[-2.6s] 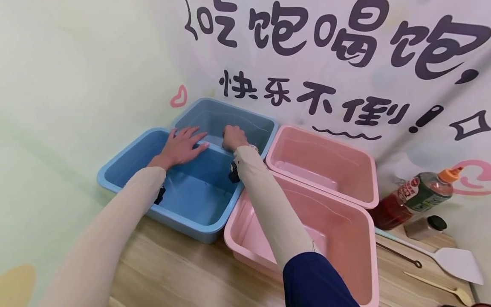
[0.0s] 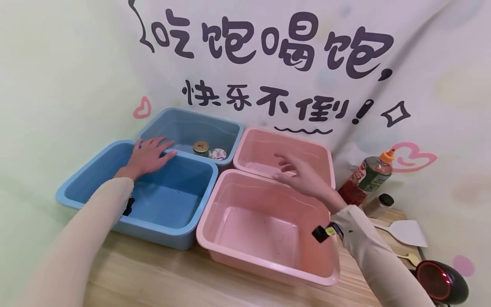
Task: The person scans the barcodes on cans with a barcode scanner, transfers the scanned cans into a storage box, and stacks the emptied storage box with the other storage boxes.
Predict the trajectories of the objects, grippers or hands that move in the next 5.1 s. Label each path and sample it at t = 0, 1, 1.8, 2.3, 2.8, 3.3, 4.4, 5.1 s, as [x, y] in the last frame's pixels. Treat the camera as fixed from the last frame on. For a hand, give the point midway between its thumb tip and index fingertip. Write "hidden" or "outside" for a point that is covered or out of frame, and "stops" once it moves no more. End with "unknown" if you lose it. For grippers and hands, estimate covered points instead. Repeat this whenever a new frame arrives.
pink plastic storage box: [267, 229] [267, 229] [271, 225] [276, 226] [286, 231] [294, 233] stops
left hand: [174, 148] [176, 148] [185, 144] [211, 147] [233, 184] [243, 207] [245, 202] [244, 201]
right hand: [272, 165] [325, 216] [324, 220] [329, 222] [338, 226] [346, 228] stops

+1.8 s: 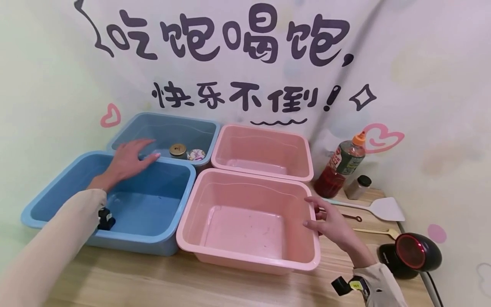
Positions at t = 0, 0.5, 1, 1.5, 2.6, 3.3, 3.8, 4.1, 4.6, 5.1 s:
pink plastic storage box: [249, 220] [254, 221] [264, 225] [271, 226] [271, 226] [272, 226] [271, 225] [273, 225] [273, 218] [269, 202]
left hand: [157, 148] [183, 149] [208, 184] [219, 205] [221, 201] [221, 200] [222, 198] [220, 199] [215, 188] [203, 163]
right hand: [302, 210] [306, 211] [315, 214] [322, 215] [323, 215] [324, 215] [327, 216] [331, 215] [341, 208] [355, 189]

